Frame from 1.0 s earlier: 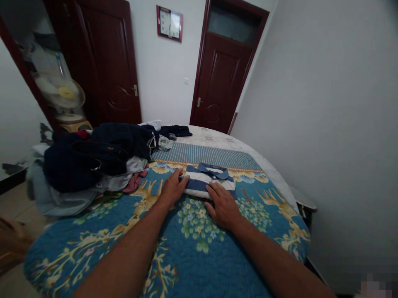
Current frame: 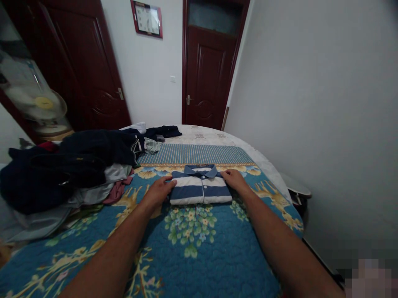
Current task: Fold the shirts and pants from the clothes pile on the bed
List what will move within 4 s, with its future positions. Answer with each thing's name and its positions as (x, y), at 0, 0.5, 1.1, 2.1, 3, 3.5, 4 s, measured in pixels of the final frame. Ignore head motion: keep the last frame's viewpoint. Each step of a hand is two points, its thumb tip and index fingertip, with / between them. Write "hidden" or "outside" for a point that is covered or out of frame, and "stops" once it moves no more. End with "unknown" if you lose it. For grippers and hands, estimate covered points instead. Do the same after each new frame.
left hand: (177, 181)/(175, 178) (178, 181)/(177, 177) (180, 173)/(177, 175) (188, 183)/(186, 173) (176, 182)/(173, 183) (190, 181)/(190, 171) (192, 186)/(189, 175)
right hand: (222, 173)/(221, 178) (228, 174)/(227, 175) (224, 176)/(225, 179) (231, 178)/(232, 181) (233, 198)/(234, 204) (234, 196)/(234, 200) (210, 185)/(214, 173)

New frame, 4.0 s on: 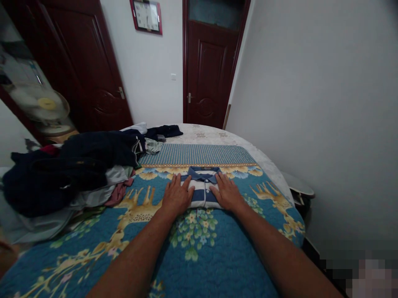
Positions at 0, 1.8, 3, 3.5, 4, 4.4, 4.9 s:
blue and white striped polo shirt: (201, 188) (201, 194) (277, 173) (279, 175) stops
left hand: (192, 187)/(190, 176) (181, 185)/(186, 178) (190, 180)/(189, 176) stops
right hand: (211, 186)/(215, 174) (220, 185)/(215, 181) (291, 180)/(292, 177) (293, 180)/(295, 178) (310, 192)/(313, 188) (265, 163)/(266, 156) (253, 169)/(256, 165)

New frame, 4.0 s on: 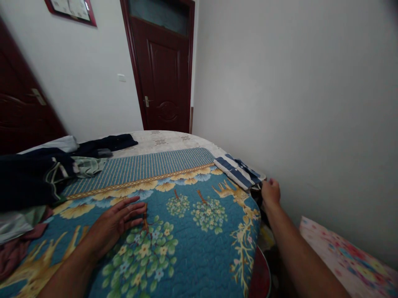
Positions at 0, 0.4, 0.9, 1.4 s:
left hand: (138, 206)/(140, 198) (138, 206)/(140, 199) (136, 208)/(139, 202) (83, 203)/(96, 201)
right hand: (261, 180)/(264, 177) (224, 162)/(225, 155) (216, 169)/(219, 165) unknown

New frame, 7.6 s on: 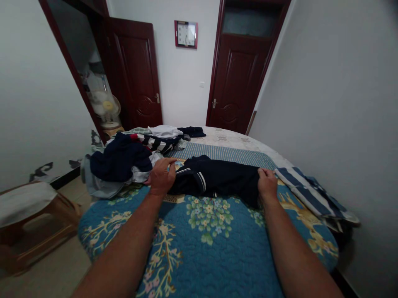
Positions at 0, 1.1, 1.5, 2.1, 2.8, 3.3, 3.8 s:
navy polo shirt with white trim: (219, 177) (200, 180) (197, 166) (191, 171) (211, 169) (199, 172) (202, 181)
left hand: (177, 166)/(179, 162) (168, 160)/(168, 162) (165, 156)/(167, 160) (168, 170)/(160, 155) (171, 162)/(162, 149) (173, 169)/(162, 159) (170, 165)/(159, 153)
right hand: (259, 169)/(257, 169) (223, 208)/(225, 209) (230, 143)/(226, 137) unknown

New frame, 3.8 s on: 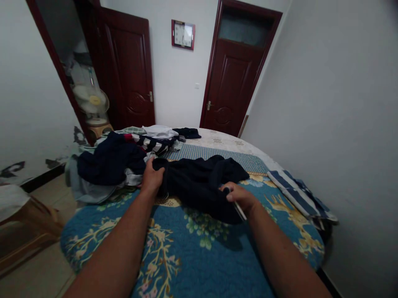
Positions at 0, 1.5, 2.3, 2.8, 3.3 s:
navy polo shirt with white trim: (200, 184) (196, 181) (201, 180) (202, 183) (209, 183)
left hand: (166, 167)/(155, 155) (212, 213)/(216, 215) (209, 208)/(210, 210) (211, 218)/(211, 220) (208, 220)/(207, 222)
right hand: (225, 198)/(224, 200) (214, 177)/(219, 189) (239, 172)/(239, 177) (250, 184)/(255, 178) (272, 172)/(271, 171)

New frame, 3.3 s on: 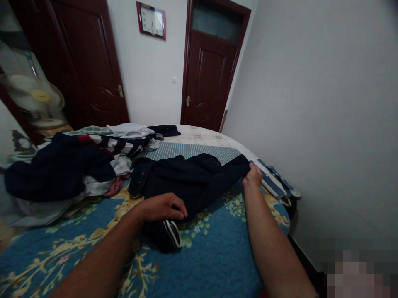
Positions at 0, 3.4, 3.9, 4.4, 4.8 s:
navy polo shirt with white trim: (188, 181) (202, 179) (202, 183) (198, 182) (191, 175)
left hand: (187, 220)/(186, 222) (167, 176)/(171, 176) (151, 171)/(148, 184) (130, 164)/(128, 179) (155, 176)/(161, 172)
right hand: (247, 163)/(246, 162) (261, 169)/(258, 166) unknown

